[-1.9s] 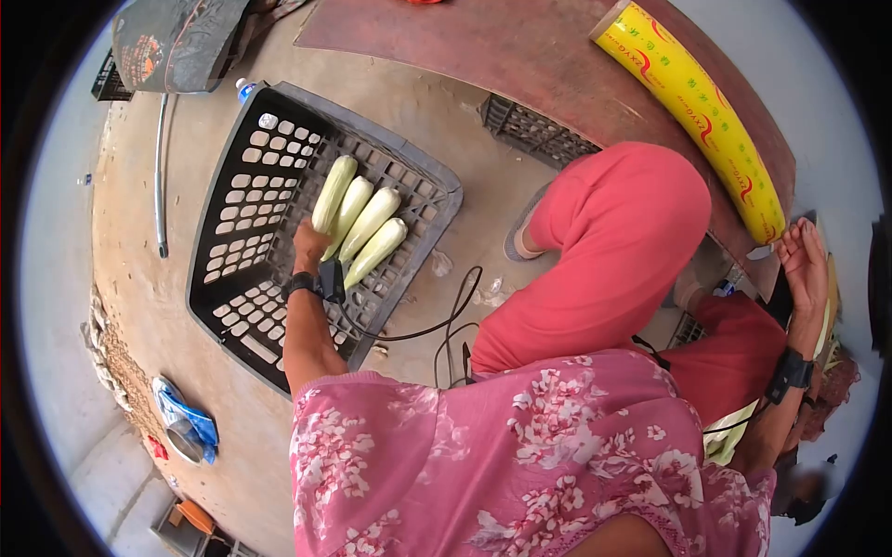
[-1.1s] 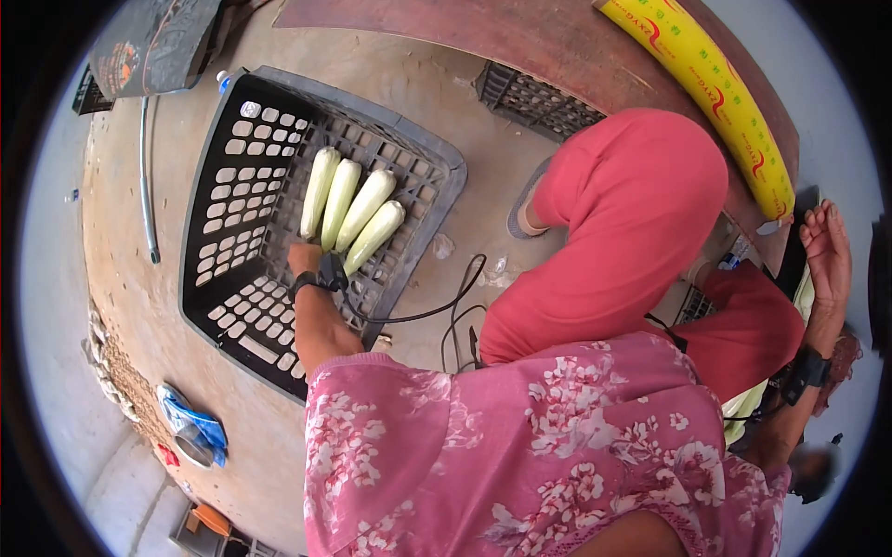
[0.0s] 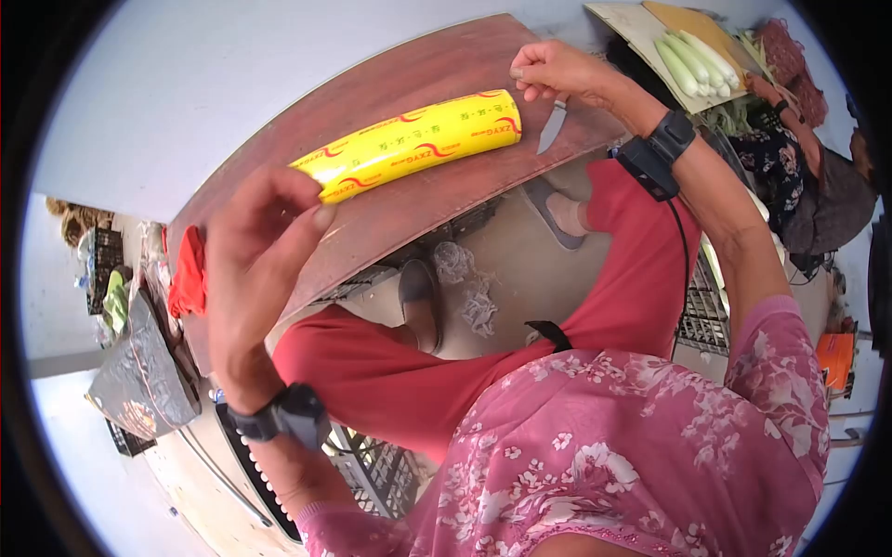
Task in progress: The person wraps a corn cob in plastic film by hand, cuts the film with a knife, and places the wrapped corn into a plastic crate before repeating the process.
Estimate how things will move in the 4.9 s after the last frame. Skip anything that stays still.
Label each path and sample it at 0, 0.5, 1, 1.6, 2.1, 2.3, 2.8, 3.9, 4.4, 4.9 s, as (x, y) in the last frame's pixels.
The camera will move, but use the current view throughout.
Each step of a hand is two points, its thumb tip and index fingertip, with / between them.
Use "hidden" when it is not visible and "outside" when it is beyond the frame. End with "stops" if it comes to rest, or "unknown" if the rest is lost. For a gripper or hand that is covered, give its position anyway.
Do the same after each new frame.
yellow roll of plastic film: (411, 142) (386, 154) (371, 146) (378, 113) (388, 117) (383, 114) (381, 111) (377, 109) (379, 114) (378, 122)
left hand: (329, 210)/(313, 198) (277, 198)/(260, 180) (240, 208)/(251, 206) (245, 186)/(256, 182) (238, 174)/(256, 174) (239, 174)/(253, 174) (256, 176)/(259, 176) (272, 193)/(262, 176) (282, 204)/(266, 183) (267, 180)/(263, 166)
right hand: (514, 76)/(516, 77) (494, 118)/(523, 118) (481, 105)/(477, 99) (495, 51)/(487, 53) (499, 35)/(498, 30) (495, 41)/(495, 30) (496, 56)/(496, 40) (384, 162)/(331, 116) (367, 139)/(347, 74) (361, 103)/(352, 74)

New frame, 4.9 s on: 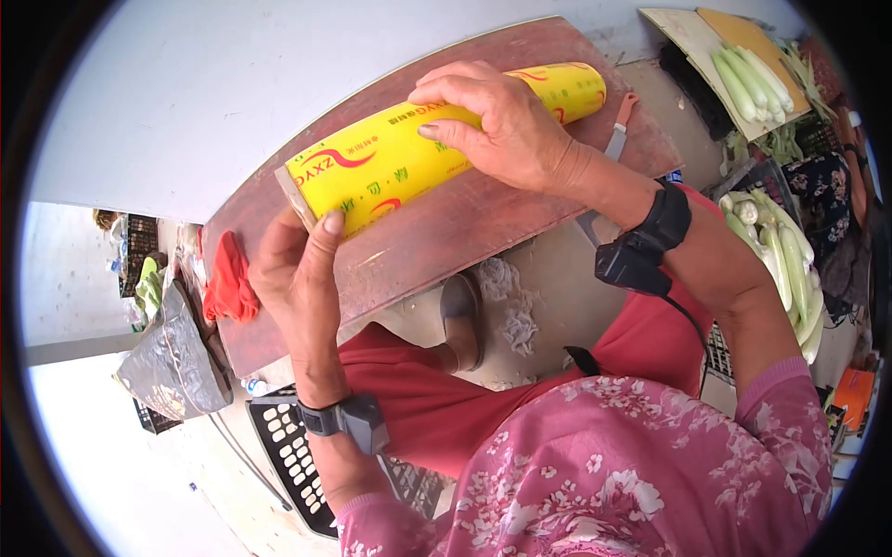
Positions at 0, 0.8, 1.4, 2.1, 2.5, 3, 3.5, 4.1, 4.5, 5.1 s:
yellow roll of plastic film: (443, 145) (431, 129) (431, 129) (429, 128) (434, 130) (434, 135) (434, 138) (433, 140) (435, 139) (442, 136)
left hand: (333, 212)/(325, 193) (287, 200)/(311, 200) (286, 207)/(308, 196) (289, 203)/(307, 193) (291, 206)/(308, 192) (295, 203)/(312, 190) (292, 208)/(311, 189) (296, 206)/(317, 193) (301, 209)/(321, 201) (309, 207)/(323, 200)
right hand: (432, 130)/(421, 98) (423, 186)/(418, 165) (406, 181)/(406, 173) (398, 184)/(395, 181) (386, 204)/(388, 191) (377, 212)/(379, 200) (370, 220)/(368, 207) (370, 230)/(364, 225) (371, 237)/(368, 238) (399, 267)/(399, 265)

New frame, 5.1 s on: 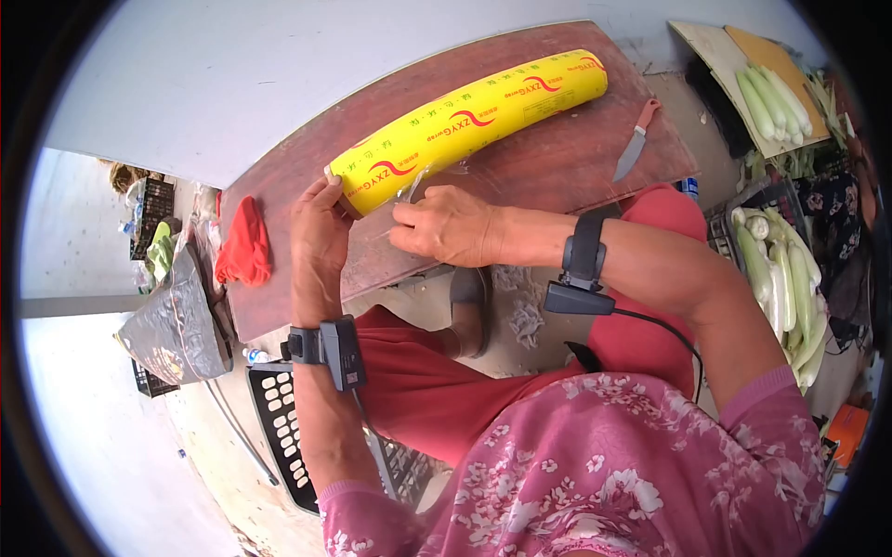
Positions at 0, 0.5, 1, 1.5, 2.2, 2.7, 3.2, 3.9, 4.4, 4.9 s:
yellow roll of plastic film: (471, 118) (469, 114) (463, 112) (457, 102) (453, 99) (452, 102) (453, 114) (455, 119) (463, 123) (456, 114)
left hand: (334, 175)/(348, 169) (341, 184)/(355, 181) (338, 179)/(351, 175) (373, 179)/(348, 178) (361, 177)/(355, 174) (369, 197)/(365, 192) (380, 232)/(383, 223) (380, 237)/(382, 230) (384, 243)/(386, 239) (380, 241)/(379, 237)
right hand: (417, 240)/(418, 238) (452, 178)/(444, 140) (451, 155)/(450, 147) (443, 150)/(441, 131) (428, 122)/(434, 115) (441, 123)/(437, 119) (466, 164)/(463, 161) (486, 186)/(478, 186) (490, 189)/(485, 195) (482, 179)/(475, 185)

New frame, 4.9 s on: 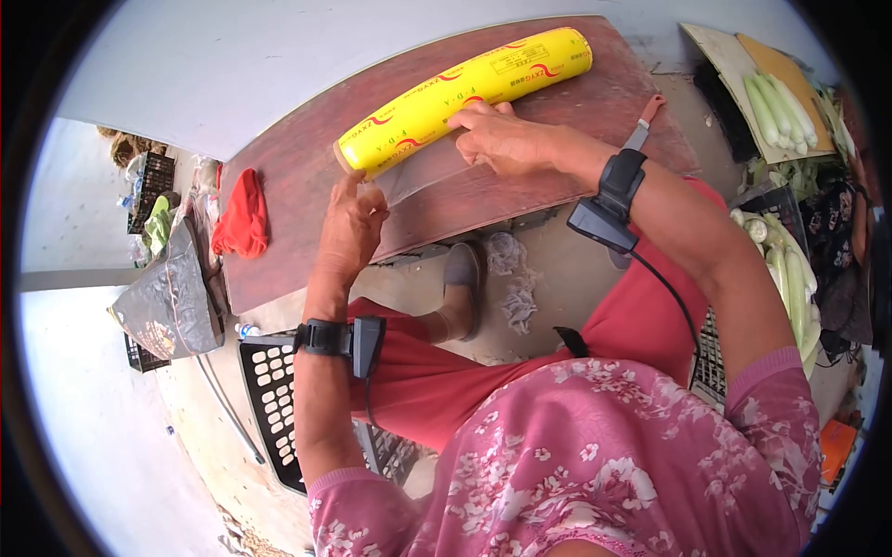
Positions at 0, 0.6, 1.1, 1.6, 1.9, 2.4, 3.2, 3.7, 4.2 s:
yellow roll of plastic film: (463, 93) (454, 87) (455, 85) (453, 86) (458, 92) (473, 112) (470, 114) (469, 113) (475, 121)
left hand: (380, 214)/(378, 209) (375, 188)/(378, 185) (376, 172)/(382, 172) (386, 201)/(387, 208) (400, 219)/(401, 228) (408, 236)/(399, 226) (410, 241)/(394, 196) (410, 241)/(395, 193) (411, 241)/(405, 198)
right hand: (485, 158)/(478, 163) (475, 143)/(474, 146) (477, 143)/(474, 145) (479, 142)/(475, 143) (491, 153)/(485, 160) (502, 177)/(499, 183) (507, 187)/(499, 191) (510, 189)/(495, 188) (522, 199)/(490, 191)

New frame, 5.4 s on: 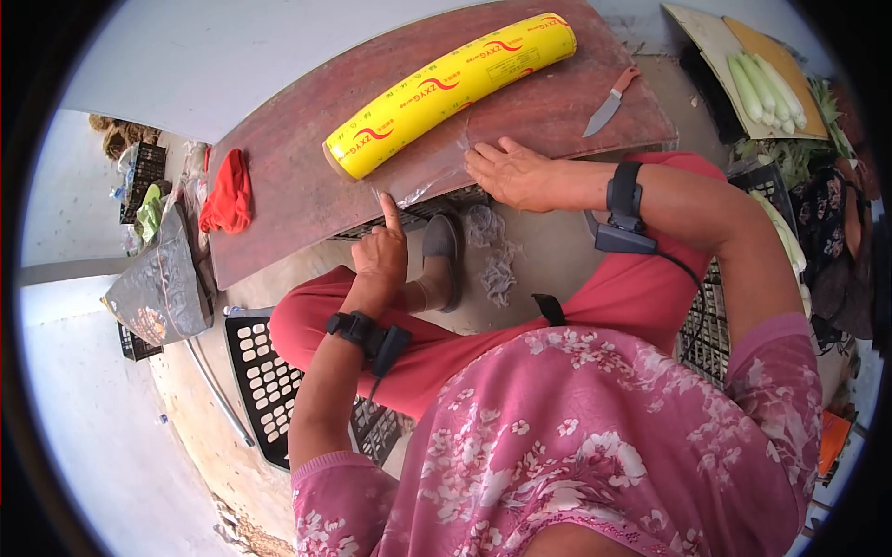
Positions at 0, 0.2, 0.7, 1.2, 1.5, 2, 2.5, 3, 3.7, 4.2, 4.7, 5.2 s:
left hand: (392, 245)/(379, 196) (394, 251)/(379, 204) (403, 224)/(381, 220) (391, 203)/(397, 215) (390, 211)/(394, 219) (393, 213)/(398, 221) (387, 211)/(392, 216) (386, 210)/(392, 213) (383, 206)/(390, 210) stops
right hand: (503, 187)/(476, 168) (503, 187)/(476, 168) (501, 186)/(475, 168) (499, 185)/(477, 168) (503, 185)/(476, 168) (507, 186)/(487, 174) (480, 174)/(476, 157) (456, 186)/(450, 166) (443, 172)/(437, 158) (460, 169)/(453, 159) (430, 187)/(425, 161) (456, 165)/(444, 157)

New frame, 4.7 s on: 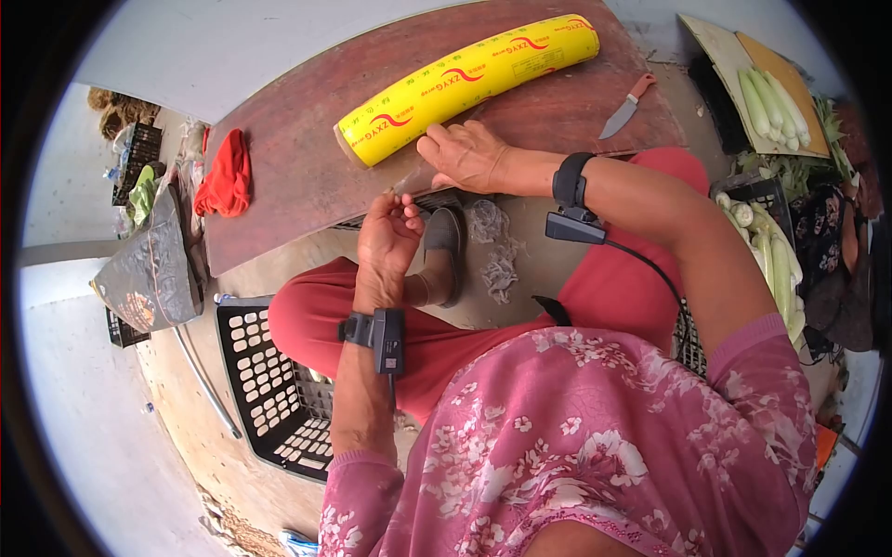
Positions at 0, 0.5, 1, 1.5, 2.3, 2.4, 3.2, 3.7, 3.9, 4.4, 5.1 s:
left hand: (389, 191)/(394, 197) (389, 191)/(394, 196) (388, 190)/(394, 194) (384, 186)/(392, 189) (392, 188)/(399, 192) (393, 190)/(399, 193) (391, 194)/(399, 193) (404, 207)/(408, 211) stops
right hand: (441, 177)/(438, 151) (468, 157)/(457, 148) (448, 189)/(448, 198) (433, 155)/(421, 169) (455, 161)/(456, 169) (457, 162)/(458, 171) (459, 175)/(457, 185) (463, 177)/(462, 188) (463, 178)/(460, 188) (464, 184)/(461, 191) (496, 200)/(474, 171)

